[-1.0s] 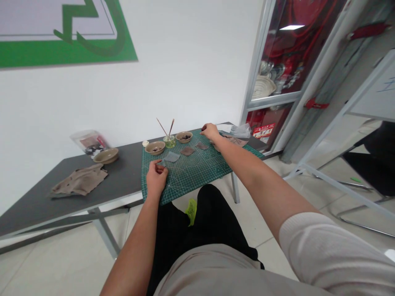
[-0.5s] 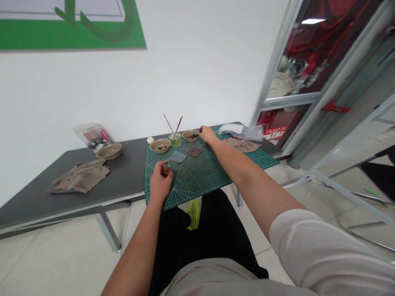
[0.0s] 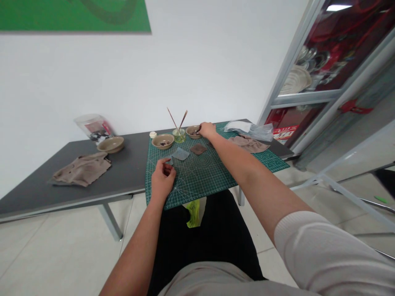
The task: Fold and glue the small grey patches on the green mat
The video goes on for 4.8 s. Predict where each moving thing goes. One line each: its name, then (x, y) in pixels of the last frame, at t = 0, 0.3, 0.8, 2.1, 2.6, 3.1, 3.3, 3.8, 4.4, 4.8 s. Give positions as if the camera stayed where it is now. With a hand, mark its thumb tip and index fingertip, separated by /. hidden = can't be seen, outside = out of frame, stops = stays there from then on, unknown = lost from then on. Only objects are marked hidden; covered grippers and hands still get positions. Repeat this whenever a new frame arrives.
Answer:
right hand: (198, 133)/(200, 130) (197, 136)/(201, 130) (167, 140)/(168, 139) (155, 144)/(157, 146) (158, 140)/(159, 141) (159, 146)/(160, 144) (158, 145)/(158, 146) (158, 141)/(161, 142) (158, 139)/(160, 138) (159, 139)/(162, 137)

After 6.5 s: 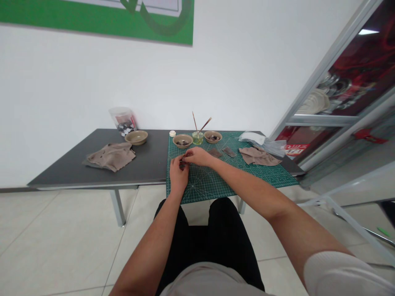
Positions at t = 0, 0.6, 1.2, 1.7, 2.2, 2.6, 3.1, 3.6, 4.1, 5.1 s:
small grey fabric patch: (229, 152) (229, 152) (229, 152) (229, 152) (229, 152) (226, 151) (229, 150) (202, 160) (203, 160) (205, 162)
small dark button: (183, 159) (186, 158) (189, 158) (193, 164) hidden hidden hidden hidden hidden hidden
left hand: (186, 163)/(183, 155) (186, 166)/(185, 159) (192, 165)/(191, 157) (196, 167)/(196, 165) (197, 168)/(195, 166) (197, 169)/(196, 167) (196, 168)/(196, 166) (200, 163)/(199, 162) (198, 166)/(199, 165) (197, 163)/(195, 161)
right hand: (183, 160)/(185, 162) (188, 138)/(189, 138) (192, 158)/(192, 152) (202, 162)/(205, 158) (218, 157)/(222, 151) (224, 154)/(226, 152) (228, 152)/(228, 149) (204, 159)/(206, 160) (200, 163)/(202, 158) (206, 159)/(205, 160)

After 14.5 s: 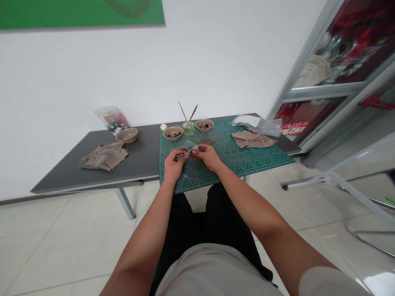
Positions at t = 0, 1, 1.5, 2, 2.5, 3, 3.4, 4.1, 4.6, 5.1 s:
left hand: (188, 156)/(186, 155) (188, 156)/(184, 155) (190, 159)/(187, 157) (189, 158)/(185, 156) (191, 158)/(190, 158) (190, 161)/(193, 155) (187, 161)/(191, 154) (188, 161)/(192, 158) (194, 160)/(194, 160) (194, 161)/(194, 161)
right hand: (192, 152)/(194, 151) (194, 150)/(195, 149) (194, 152)/(192, 150) (199, 149)/(196, 147) (195, 153)/(191, 150) (195, 157)/(192, 155) (193, 160)/(192, 160) (194, 162)/(192, 162) (200, 151)/(198, 149) (202, 151)/(200, 149)

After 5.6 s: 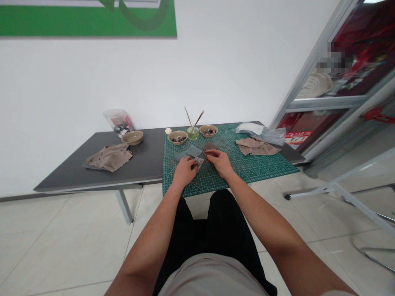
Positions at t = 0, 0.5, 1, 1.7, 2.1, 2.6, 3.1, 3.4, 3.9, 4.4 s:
left hand: (196, 165)/(198, 167) (196, 166)/(198, 167) (196, 166)/(198, 166) (192, 166)/(196, 159) (190, 166)/(196, 160) (191, 166)/(196, 161) (191, 166)/(196, 162) (191, 167)/(196, 163) (191, 168)/(198, 159) (193, 165)/(197, 162)
right hand: (206, 156)/(204, 153) (205, 157)/(205, 154) (205, 156)/(204, 154) (198, 166)/(195, 166) (196, 165)/(194, 162) (197, 166)/(196, 166) (197, 166)/(196, 165) (196, 166)/(195, 166) (195, 167)/(195, 165) (196, 166)/(199, 156)

